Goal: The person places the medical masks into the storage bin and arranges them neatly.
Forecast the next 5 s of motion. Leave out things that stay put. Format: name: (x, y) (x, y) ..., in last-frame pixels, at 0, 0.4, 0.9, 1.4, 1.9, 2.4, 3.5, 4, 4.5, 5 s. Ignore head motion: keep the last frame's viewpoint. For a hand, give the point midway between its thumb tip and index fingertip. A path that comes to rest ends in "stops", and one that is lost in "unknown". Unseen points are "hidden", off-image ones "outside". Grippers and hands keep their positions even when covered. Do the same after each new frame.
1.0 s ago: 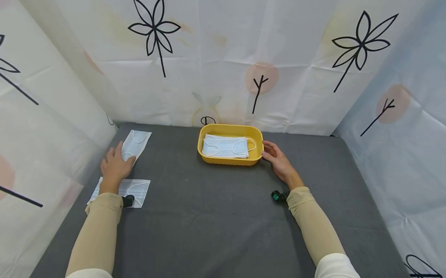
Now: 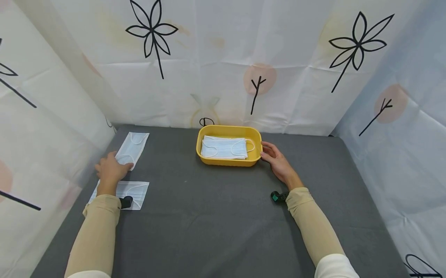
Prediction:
light blue medical mask: (132, 149) (131, 150) (129, 150) (128, 149) (129, 146) (136, 139) (162, 127) (177, 126) (193, 126) (209, 128)
left hand: (119, 158) (114, 163) (116, 164) (111, 157) (112, 156) (119, 145) (142, 129) (156, 127) (173, 123) (189, 123)

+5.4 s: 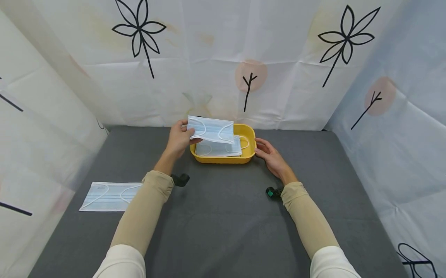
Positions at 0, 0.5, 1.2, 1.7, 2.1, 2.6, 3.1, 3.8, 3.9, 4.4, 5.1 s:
light blue medical mask: (210, 129) (217, 136) (220, 140) (219, 141) (219, 143) stops
left hand: (192, 125) (198, 130) (202, 133) (199, 131) (198, 127) (201, 128) (204, 135) unknown

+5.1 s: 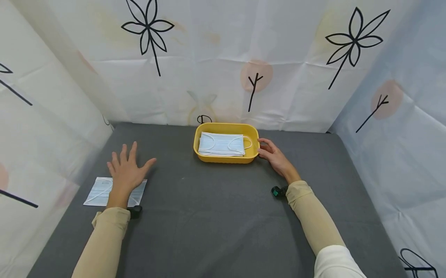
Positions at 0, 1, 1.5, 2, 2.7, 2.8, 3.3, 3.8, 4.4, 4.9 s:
light blue medical mask: (116, 192) (116, 192) (118, 192) (121, 191) (126, 184) (128, 182) (130, 178) (131, 171) (139, 158) (149, 148)
left hand: (142, 151) (111, 167) (104, 174) (103, 178) (107, 173) (107, 172) (108, 170) (108, 164) (117, 151) (127, 141)

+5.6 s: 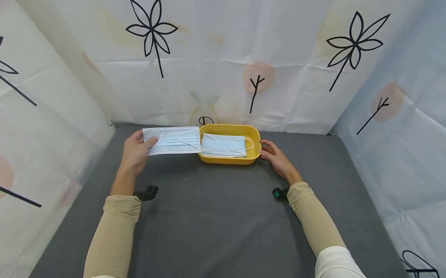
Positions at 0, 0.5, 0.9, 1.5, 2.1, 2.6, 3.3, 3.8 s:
light blue medical mask: (172, 141) (183, 138) (195, 134) (209, 133) (222, 137) (225, 140) (224, 143) (225, 145)
left hand: (152, 133) (165, 132) (177, 128) (192, 127) (206, 129) (211, 131) (204, 131) (201, 128)

